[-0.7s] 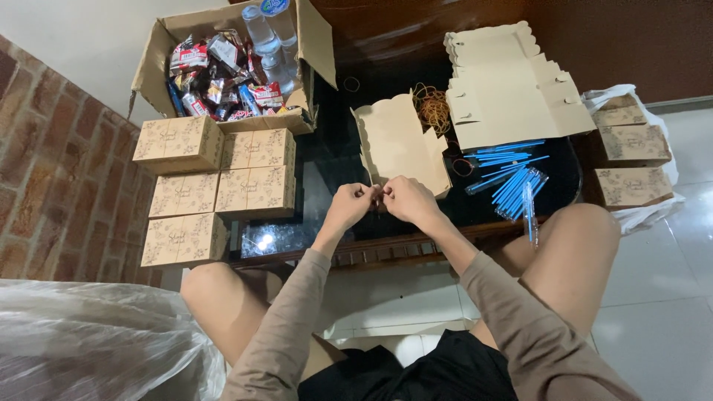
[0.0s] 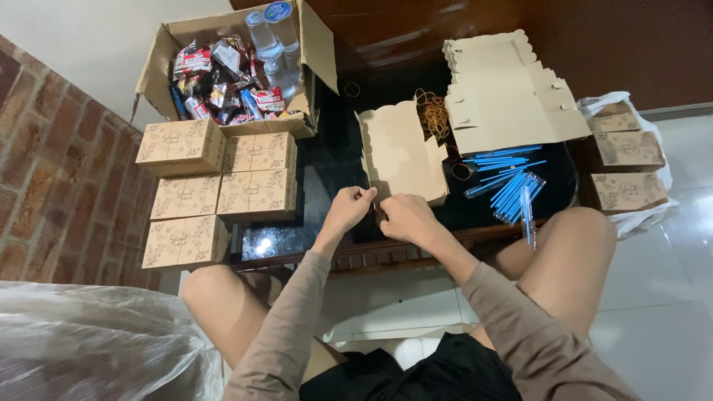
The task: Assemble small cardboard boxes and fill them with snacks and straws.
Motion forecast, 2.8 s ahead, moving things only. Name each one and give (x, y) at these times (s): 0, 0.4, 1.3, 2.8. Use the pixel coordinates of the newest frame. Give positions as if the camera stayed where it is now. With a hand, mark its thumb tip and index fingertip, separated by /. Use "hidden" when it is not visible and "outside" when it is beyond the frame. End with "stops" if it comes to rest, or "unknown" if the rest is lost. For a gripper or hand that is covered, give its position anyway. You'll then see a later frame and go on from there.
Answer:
partly folded small cardboard box: (401, 155) (401, 172) stops
left hand: (375, 191)/(372, 205) (367, 198)/(357, 192) (379, 190)/(369, 184) (372, 181)/(370, 203)
right hand: (385, 218)/(395, 223) (368, 238)/(389, 242) (395, 211)/(386, 198) (434, 178)/(417, 158)

